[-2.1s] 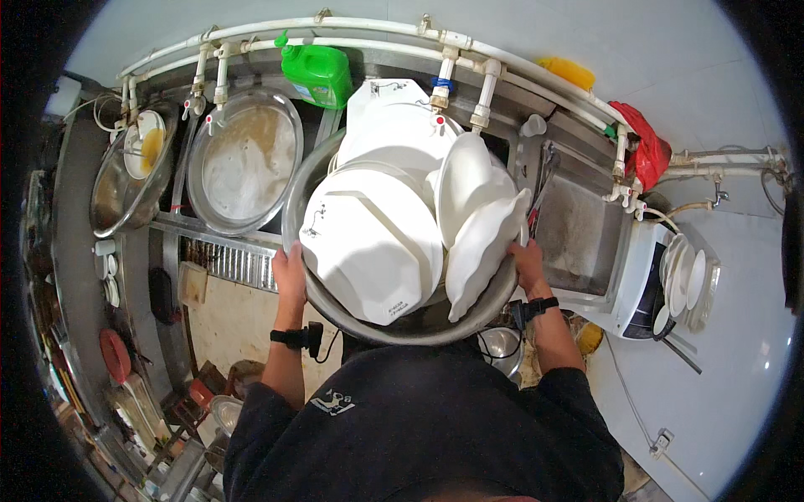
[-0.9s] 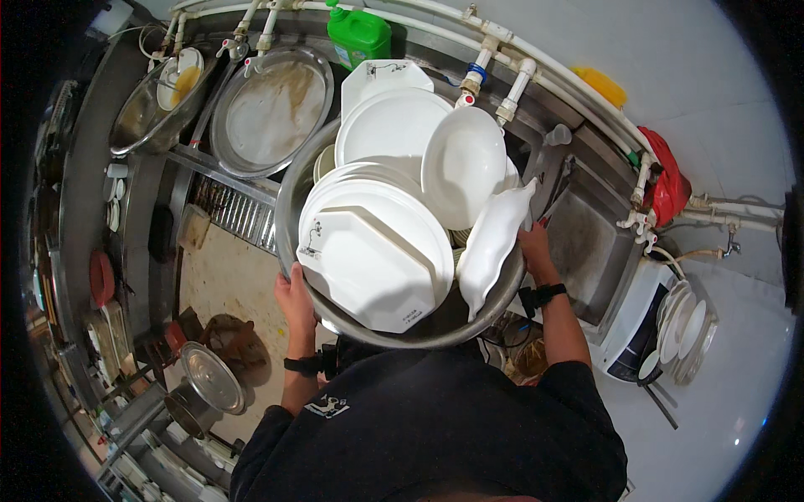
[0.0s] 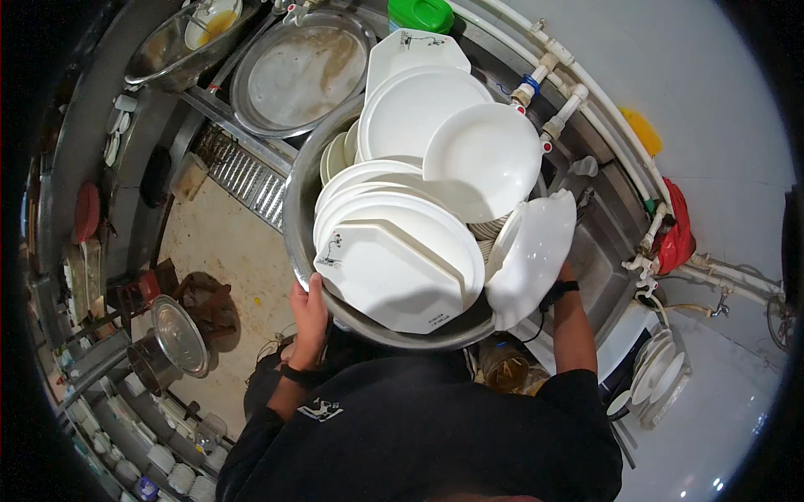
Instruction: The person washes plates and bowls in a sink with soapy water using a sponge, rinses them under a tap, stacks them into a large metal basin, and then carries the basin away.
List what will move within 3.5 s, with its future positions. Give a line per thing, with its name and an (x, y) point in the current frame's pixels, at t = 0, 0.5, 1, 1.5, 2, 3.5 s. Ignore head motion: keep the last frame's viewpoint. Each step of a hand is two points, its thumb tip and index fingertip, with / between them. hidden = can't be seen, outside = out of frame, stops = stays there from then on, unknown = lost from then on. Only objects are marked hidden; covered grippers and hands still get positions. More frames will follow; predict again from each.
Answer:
large metal basin filled with white plates: (415, 216) (415, 216) (418, 212) (410, 209) (406, 216) (394, 224)
left hand: (315, 276)/(320, 273) (317, 282)/(317, 280) (335, 110)/(333, 113) (319, 116)/(307, 127) (299, 127)/(291, 140) (310, 125)/(295, 138)
right hand: (537, 229)/(532, 226) (536, 229)/(532, 225) (523, 235)/(523, 231) (515, 232)/(521, 224) (511, 225)/(517, 218) (498, 290)/(498, 285)

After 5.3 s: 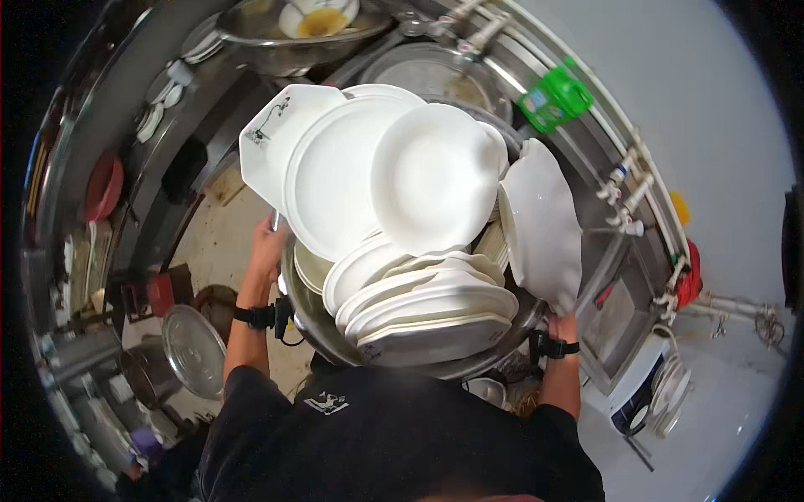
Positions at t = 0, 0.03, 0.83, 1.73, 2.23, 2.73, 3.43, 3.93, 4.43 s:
large metal basin filled with white plates: (408, 241) (395, 242) (244, 257) (252, 215) (262, 215) (265, 215) (252, 206) (261, 213) (261, 213)
left hand: (289, 218)/(290, 212) (278, 224)/(279, 217) (176, 311)/(176, 307) (212, 261)/(208, 260) (223, 253)/(220, 252) (228, 259)/(226, 257) (226, 247)/(226, 249) (226, 266)/(227, 270) (201, 283)/(198, 285)
right hand: (549, 273)/(541, 272) (540, 270)/(533, 269) (324, 209)/(331, 206) (303, 183)/(309, 185) (310, 181)/(315, 185) (309, 180)/(318, 183) (270, 197)/(275, 195) (290, 203)/(296, 192) (335, 228)/(343, 214)

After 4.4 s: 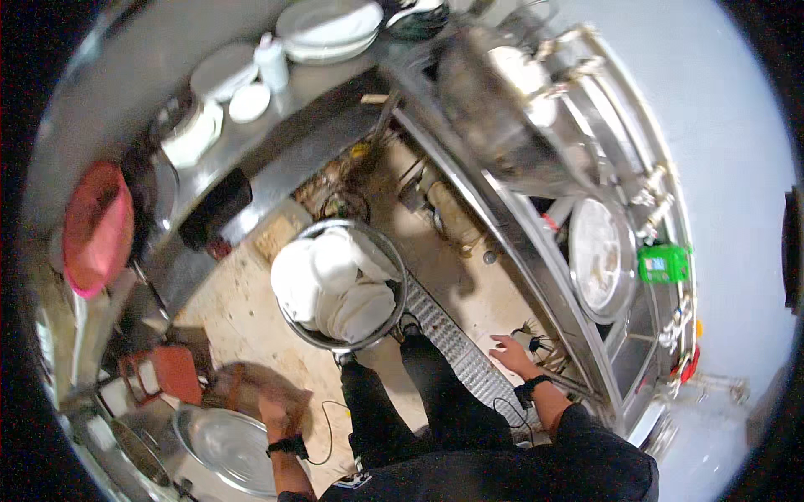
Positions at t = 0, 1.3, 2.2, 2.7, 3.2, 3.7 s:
long-handled metal ladle: hidden (563, 111) (462, 108) (510, 87) (560, 235) (538, 269)
left hand: (286, 391)/(274, 389) (561, 105)/(548, 104) (479, 133)/(480, 131) (517, 121)/(514, 122) (561, 258)/(560, 251) (551, 276)/(541, 278)
right hand: (487, 352)/(490, 336) (574, 326)/(579, 316) (604, 376)/(610, 366) (603, 324)/(606, 314) (586, 291)/(580, 284) (542, 290)/(538, 294)

